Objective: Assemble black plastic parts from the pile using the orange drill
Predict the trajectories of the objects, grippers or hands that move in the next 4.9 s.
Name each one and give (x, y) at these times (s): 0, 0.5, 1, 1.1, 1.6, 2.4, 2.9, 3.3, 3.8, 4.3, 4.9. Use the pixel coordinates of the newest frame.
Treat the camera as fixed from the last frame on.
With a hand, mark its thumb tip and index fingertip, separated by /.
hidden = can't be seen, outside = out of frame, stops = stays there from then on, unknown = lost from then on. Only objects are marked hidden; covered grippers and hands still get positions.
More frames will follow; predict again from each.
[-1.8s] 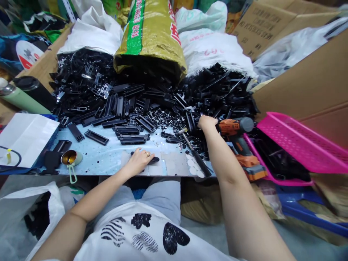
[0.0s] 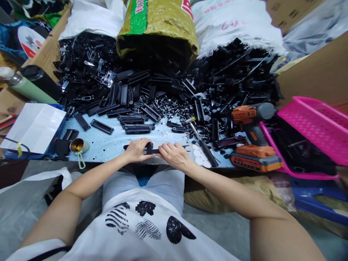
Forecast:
black plastic channel piece: (140, 148) (145, 146) (153, 144) (153, 144) (153, 144) (150, 141) (153, 147) (152, 150) (145, 169) (155, 183) hidden
thin black plastic strip: (166, 151) (167, 148) (174, 151) (174, 151) (174, 151) (174, 151) (171, 150) (166, 152) (164, 169) (161, 186) hidden
black plastic channel piece: hidden hidden hidden hidden (152, 117) (152, 117) (152, 117) (152, 117) (152, 117) (152, 117) (152, 109)
left hand: (154, 156)/(151, 144) (162, 149)/(161, 138) (167, 117)/(170, 117) (157, 122)/(159, 119) (135, 138)/(137, 135) (140, 142)/(142, 138) (158, 146)/(153, 144) (153, 141)/(145, 145) (145, 162)/(138, 162) (154, 179)/(152, 168) (149, 140)/(144, 120)
right hand: (157, 154)/(161, 151) (164, 150)/(167, 147) (184, 112)/(185, 110) (184, 106)/(184, 105) (172, 129)/(171, 127) (165, 149)/(162, 142) (167, 154)/(177, 149) (156, 154)/(163, 145) (169, 173)/(176, 165) (144, 155)/(140, 148) (157, 115)/(158, 106)

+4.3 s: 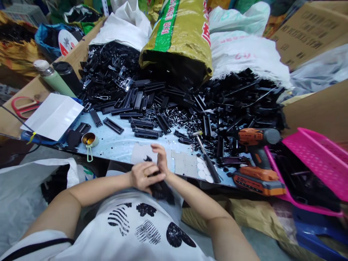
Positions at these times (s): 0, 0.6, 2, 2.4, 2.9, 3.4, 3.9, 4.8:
black plastic channel piece: (163, 124) (163, 117) (174, 144) (162, 154) (167, 148) (165, 145) (161, 142) (157, 158)
left hand: (158, 183)/(156, 173) (156, 145)/(154, 126) (143, 130)/(147, 131) (157, 154)/(159, 152) (158, 150)/(161, 142) (160, 146)/(164, 137) (157, 141)/(160, 133) (154, 157)/(162, 155)
right hand: (153, 158)/(148, 151) (167, 123)/(169, 115) (169, 146)/(171, 138) (165, 158)/(165, 150) (167, 152)/(165, 141) (163, 151)/(165, 137) (160, 145)/(161, 134) unknown

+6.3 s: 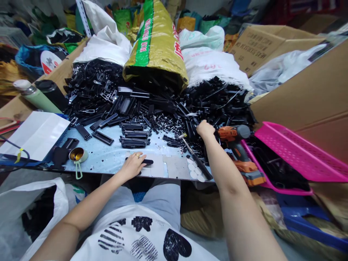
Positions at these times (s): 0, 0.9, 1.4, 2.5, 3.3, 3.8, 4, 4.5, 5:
left hand: (144, 163)/(147, 156) (151, 162)/(152, 160) (152, 173)/(151, 158) (163, 139)/(166, 137) (148, 135)/(151, 134) (130, 156)/(132, 159) (131, 156)/(134, 160) (130, 154)/(133, 156) (135, 156)/(136, 158)
right hand: (198, 125)/(204, 123) (160, 173)/(164, 170) (156, 170)/(159, 167) (162, 169)/(164, 165) (177, 132)/(176, 131) (159, 154)/(160, 152) (161, 157)/(160, 155) (160, 161)/(157, 160) (161, 161)/(158, 159)

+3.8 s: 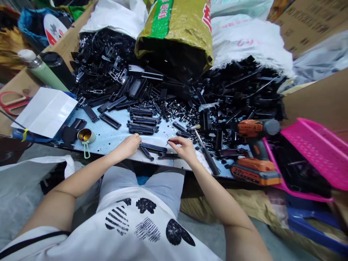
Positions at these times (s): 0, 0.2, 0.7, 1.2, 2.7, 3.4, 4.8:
black plastic channel piece: (153, 148) (153, 148) (153, 148) (155, 148) (154, 155) (161, 193) (132, 139)
thin black plastic strip: (173, 155) (173, 155) (173, 155) (173, 155) (171, 159) (170, 196) hidden
left hand: (138, 142)/(140, 146) (139, 142)/(142, 147) (138, 140)/(141, 143) (143, 142)/(143, 145) (158, 148)/(153, 151) unknown
right hand: (169, 143)/(169, 141) (170, 146)/(169, 145) (169, 150)/(166, 149) (170, 150)/(166, 148) (173, 161)/(179, 160) (145, 168)/(141, 157) (176, 162)/(175, 153)

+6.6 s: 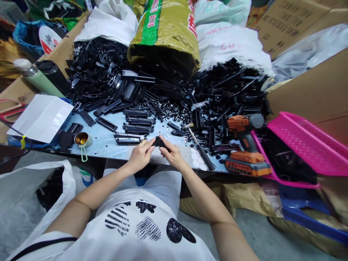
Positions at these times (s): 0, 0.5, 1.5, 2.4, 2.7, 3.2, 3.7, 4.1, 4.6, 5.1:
black plastic channel piece: (162, 144) (154, 143) (152, 150) (144, 153) (142, 154) (152, 152) stops
thin black plastic strip: hidden hidden (216, 99) (166, 160) (166, 160) (168, 159) (173, 160) stops
left hand: (154, 147)/(157, 139) (150, 144)/(151, 136) (140, 152)/(137, 143) (159, 161)/(157, 152) (159, 166)/(155, 152) (166, 147)/(167, 140) (197, 146)/(198, 148) (179, 144)/(181, 144) (136, 146)/(139, 144) (138, 147)/(141, 150)
right hand: (160, 149)/(158, 136) (155, 148)/(154, 135) (215, 93)/(213, 95) (164, 166)/(165, 161) (164, 163)/(165, 159) (169, 161)/(169, 157) (199, 152)/(195, 150) (204, 138)/(202, 136) (170, 148)/(170, 147) (165, 153)/(164, 152)

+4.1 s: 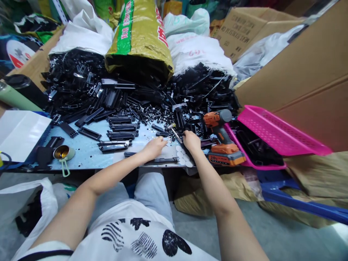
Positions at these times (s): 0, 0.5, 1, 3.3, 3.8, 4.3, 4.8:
orange cordless drill: (222, 135) (222, 135) (222, 135) (215, 137) (182, 129) (144, 121) (101, 111)
left hand: (161, 144)/(164, 145) (119, 152)/(122, 150) (121, 153)/(125, 155) (128, 133)/(117, 125) (137, 131)/(130, 121) (138, 132)/(130, 122) (136, 136)/(128, 127)
right hand: (184, 136)/(183, 134) (152, 149)/(153, 149) (149, 155)/(149, 154) (199, 129)/(202, 129) unknown

